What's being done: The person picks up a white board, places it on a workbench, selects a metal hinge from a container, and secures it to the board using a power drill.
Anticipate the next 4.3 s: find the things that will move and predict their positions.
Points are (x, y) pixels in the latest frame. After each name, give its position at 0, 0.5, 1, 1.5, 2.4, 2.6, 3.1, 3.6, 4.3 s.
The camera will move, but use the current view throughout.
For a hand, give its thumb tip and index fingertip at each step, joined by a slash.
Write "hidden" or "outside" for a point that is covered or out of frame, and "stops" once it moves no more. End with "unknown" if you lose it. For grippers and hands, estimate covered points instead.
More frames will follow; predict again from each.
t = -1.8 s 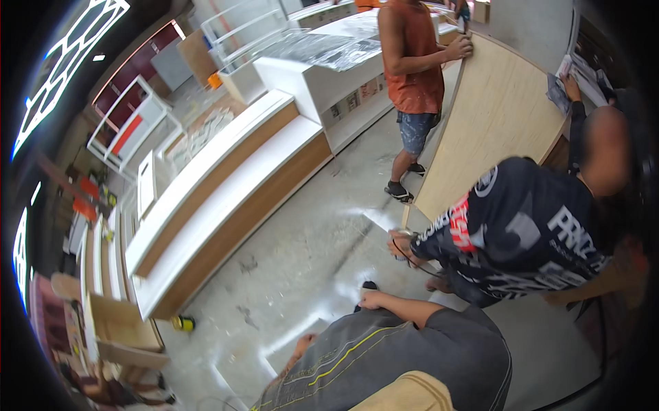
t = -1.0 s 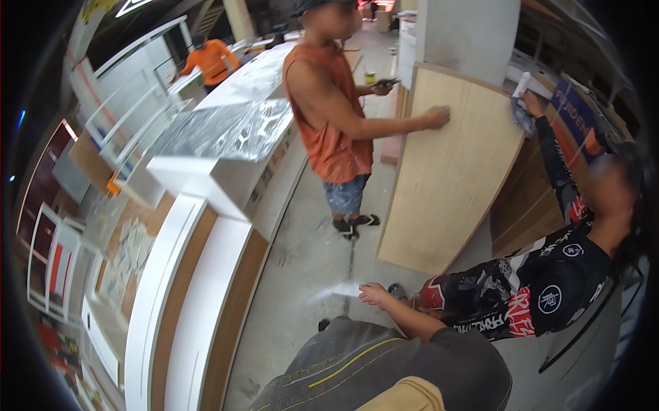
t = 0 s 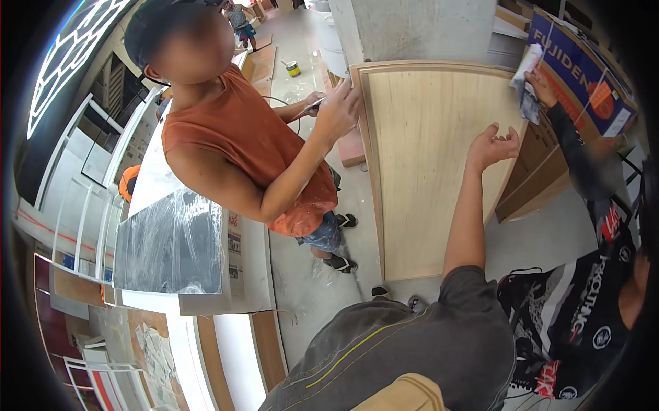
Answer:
left hand: (309, 351)/(309, 351) (300, 304)/(299, 305) (238, 265)/(211, 255) (235, 261)/(204, 253) (233, 278)/(215, 267) (233, 275)/(216, 265) (231, 278)/(215, 266) (229, 285)/(212, 271) (233, 275)/(209, 267)
right hand: (491, 121)/(509, 124) (468, 123)/(483, 124) (457, 121)/(480, 118) (428, 227)/(430, 237) (366, 332)/(372, 330) (379, 322)/(385, 321) (370, 311)/(376, 309) (401, 107)/(412, 90) (416, 83)/(416, 68)

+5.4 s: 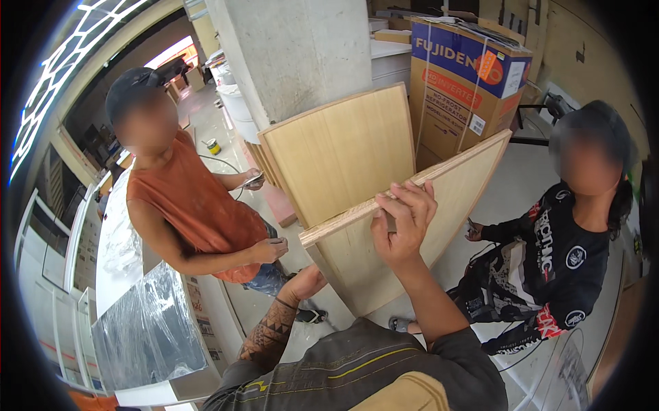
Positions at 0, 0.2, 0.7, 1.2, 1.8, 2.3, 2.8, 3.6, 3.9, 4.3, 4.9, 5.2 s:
large framed plywood panel: (402, 231) (396, 229) (372, 211) (357, 197) (351, 198) (358, 211) stops
left hand: (325, 258)/(339, 256) (312, 264)/(333, 266) (313, 374)/(311, 377) (314, 353)/(317, 353) (310, 369)/(308, 368) (303, 362)/(301, 361) (322, 363)/(322, 363) outside outside outside outside outside
right hand: (380, 211)/(379, 198) (374, 205)/(373, 191) (325, 155)/(325, 137) (303, 141)/(302, 119) (413, 110)/(427, 105) (348, 327)/(354, 325) (390, 317)/(393, 322) (399, 384)/(399, 379) (383, 387)/(385, 381) (420, 405)/(419, 404) (443, 386)/(448, 383) (430, 390)/(434, 388)

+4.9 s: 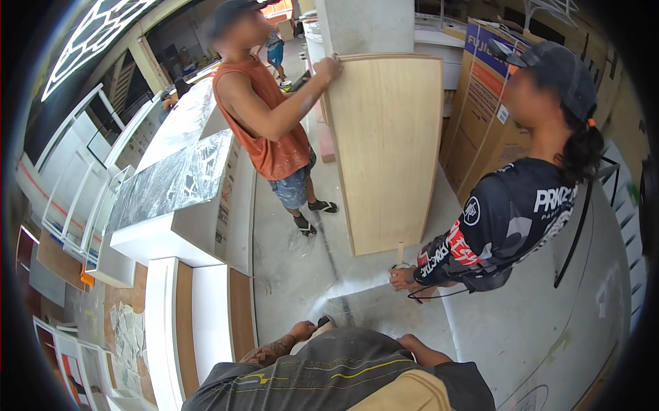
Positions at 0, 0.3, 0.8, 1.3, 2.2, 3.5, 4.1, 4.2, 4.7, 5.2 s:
left hand: (318, 327)/(316, 328) (298, 338)/(297, 338) (285, 320)/(285, 320) (279, 323)/(280, 324) (325, 312)/(322, 317) (282, 364)/(281, 367) (295, 340)/(295, 342) (296, 336)/(296, 340) (322, 313)/(318, 315) (318, 297)/(315, 297)
right hand: (392, 339)/(398, 342) (378, 335)/(384, 339) (352, 313)/(359, 317) (357, 306)/(363, 309) (343, 266)/(342, 269) (168, 354)/(146, 368) (233, 297)/(230, 301) (287, 281)/(288, 280) (405, 297)/(409, 303) (385, 304)/(387, 311)

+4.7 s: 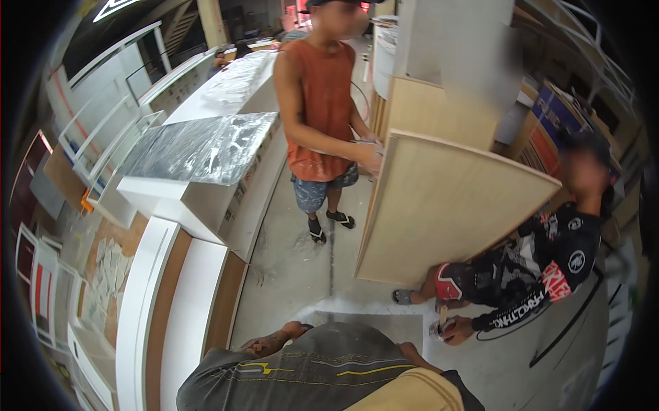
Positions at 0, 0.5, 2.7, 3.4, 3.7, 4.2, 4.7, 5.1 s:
left hand: (309, 332)/(304, 332) (310, 316)/(307, 314) (329, 371)/(331, 370) (373, 352)/(364, 350) (369, 378)/(363, 375) (366, 393)/(357, 393) (380, 349)/(373, 345) (430, 375)/(428, 371)
right hand: (395, 342)/(396, 348) (372, 341)/(372, 347) (376, 410)/(374, 409) (601, 346)/(599, 346) (603, 338)/(602, 336) (414, 400)/(413, 399) (437, 403)/(433, 403) outside

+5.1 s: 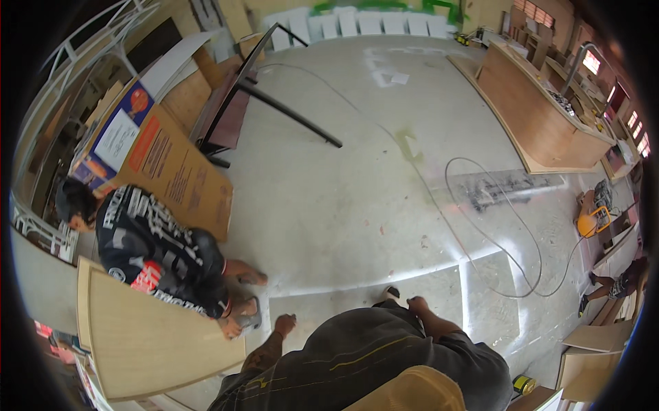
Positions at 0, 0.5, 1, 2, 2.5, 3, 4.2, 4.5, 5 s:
left hand: (303, 319)/(301, 319) (366, 257)/(360, 260) (337, 248)/(334, 251) (378, 138)/(375, 141) (382, 121)/(379, 126) (411, 59)/(410, 62) (417, 38)/(417, 41) (421, 31)/(422, 34) (427, 20)/(428, 23)
right hand: (405, 299)/(409, 302) (436, 272)/(435, 277) (428, 285)/(429, 291) (437, 136)/(438, 140) (440, 94)/(442, 100) (458, 85)/(459, 92) (454, 53)/(454, 56) (452, 51)/(453, 54) (453, 38)/(453, 42)

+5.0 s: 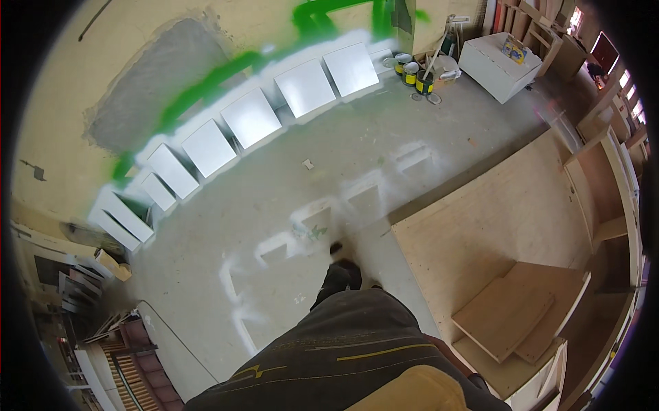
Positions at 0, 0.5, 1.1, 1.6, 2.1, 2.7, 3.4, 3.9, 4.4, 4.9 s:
small white board: (381, 59) (381, 59) (381, 59) (381, 59) (381, 59) (380, 64) (374, 65) (373, 65) (379, 58) (399, 32)
left hand: (306, 330)/(313, 329) (301, 204)/(309, 210) (308, 88)/(313, 97) (335, 36)/(337, 44) (347, 46)/(346, 49) (382, 56)/(383, 56) (384, 57)/(383, 56) (384, 61)/(384, 58) (381, 51)/(381, 49) (390, 25)/(393, 23)
right hand: (407, 351)/(409, 347) (407, 260)/(413, 261) (406, 169)/(405, 173) (401, 106)/(398, 110) (398, 67)/(398, 73) (394, 67)/(395, 68) (397, 66)/(398, 66) (396, 65)/(398, 65) (398, 66)/(399, 66) (399, 58)/(397, 63)

